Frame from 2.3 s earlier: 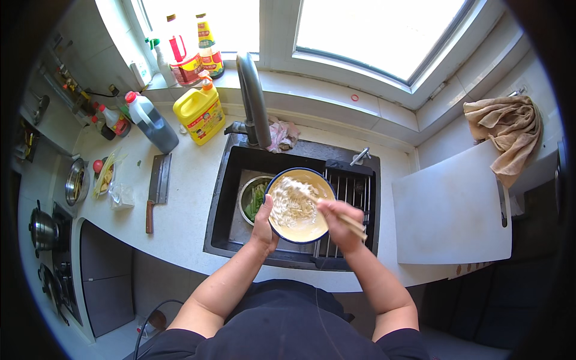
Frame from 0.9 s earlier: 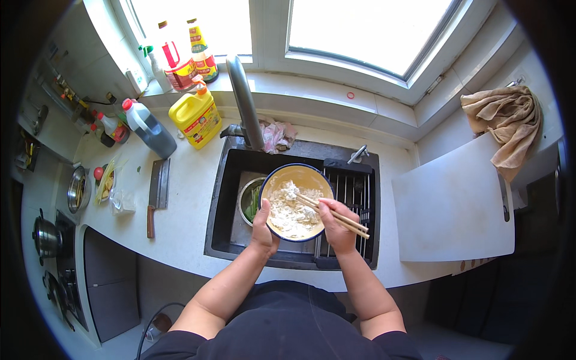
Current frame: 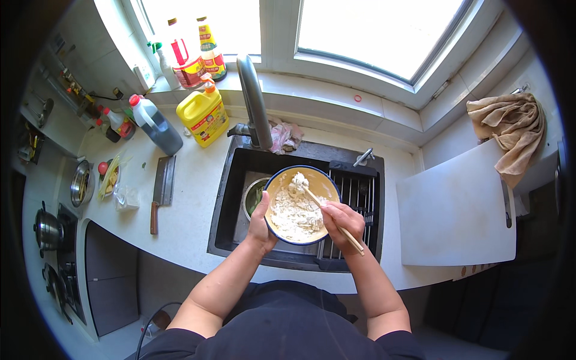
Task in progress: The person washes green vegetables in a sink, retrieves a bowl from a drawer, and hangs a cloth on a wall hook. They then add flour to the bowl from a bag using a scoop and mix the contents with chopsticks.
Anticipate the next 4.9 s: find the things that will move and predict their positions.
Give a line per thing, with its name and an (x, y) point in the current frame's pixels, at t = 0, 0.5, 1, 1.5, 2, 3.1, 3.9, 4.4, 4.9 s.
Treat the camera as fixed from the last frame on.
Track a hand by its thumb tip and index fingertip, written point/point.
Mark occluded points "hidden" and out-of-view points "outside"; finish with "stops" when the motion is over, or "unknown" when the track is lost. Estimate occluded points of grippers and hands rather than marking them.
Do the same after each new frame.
yellow bowl with blue rim: (301, 205) (304, 207) (302, 208) (298, 206) (298, 205) (294, 201) (290, 197) (294, 199) (297, 200)
right hand: (324, 211)/(324, 207) (315, 219)/(315, 214) (315, 219)/(316, 215) (314, 215)/(316, 210) (316, 212)/(318, 206) (322, 213)/(325, 208) (323, 215)/(325, 209) (323, 206)/(326, 202) (320, 207)/(322, 202)

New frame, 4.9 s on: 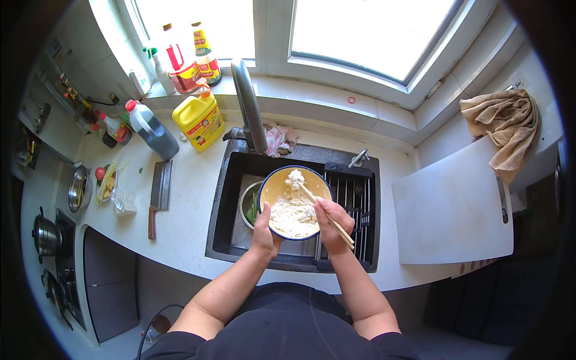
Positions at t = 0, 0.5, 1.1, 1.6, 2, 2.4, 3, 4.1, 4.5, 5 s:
yellow bowl with blue rim: (294, 202) (290, 201) (293, 204) (294, 204) (294, 208) (297, 209) (286, 197) (294, 201) (297, 199) (310, 198)
pair of wooden chopsticks: (325, 215) (329, 228) (317, 232) (335, 213) (347, 207) (336, 207) (331, 242) (332, 244) (314, 248) (350, 206)
left hand: (263, 202)/(281, 197) (257, 199)/(276, 194) (261, 199)/(279, 194) (262, 199)/(279, 195) (262, 199)/(281, 197) (265, 197)/(284, 196) (254, 190)/(275, 187) (264, 193)/(281, 191) (272, 197)/(284, 192) (292, 200)/(297, 197)
right hand: (316, 209)/(319, 204) (324, 215)/(326, 210) (307, 225)/(307, 219) (321, 208)/(320, 203) (335, 200)/(332, 197) (327, 201)/(325, 198) (314, 241)/(315, 235) (318, 240)/(315, 233) (307, 242)/(304, 235) (349, 198)/(347, 202)

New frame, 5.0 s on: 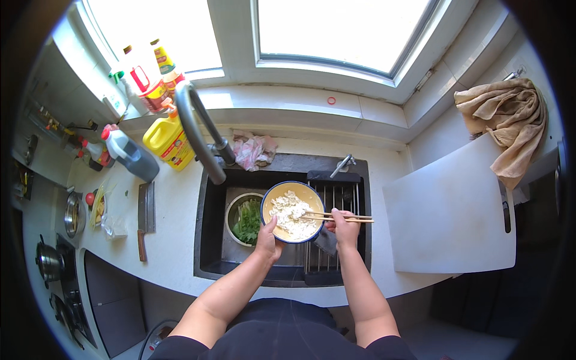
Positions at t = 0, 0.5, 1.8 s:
yellow bowl with blue rim: (292, 211) (305, 200) (313, 201)
pair of wooden chopsticks: (336, 217) (344, 207) (305, 233)
left hand: (274, 215)/(280, 210) (288, 201)/(295, 199) (305, 210)/(300, 203)
right hand: (334, 210)/(332, 214) (353, 197)/(350, 195) (298, 242)/(302, 229)

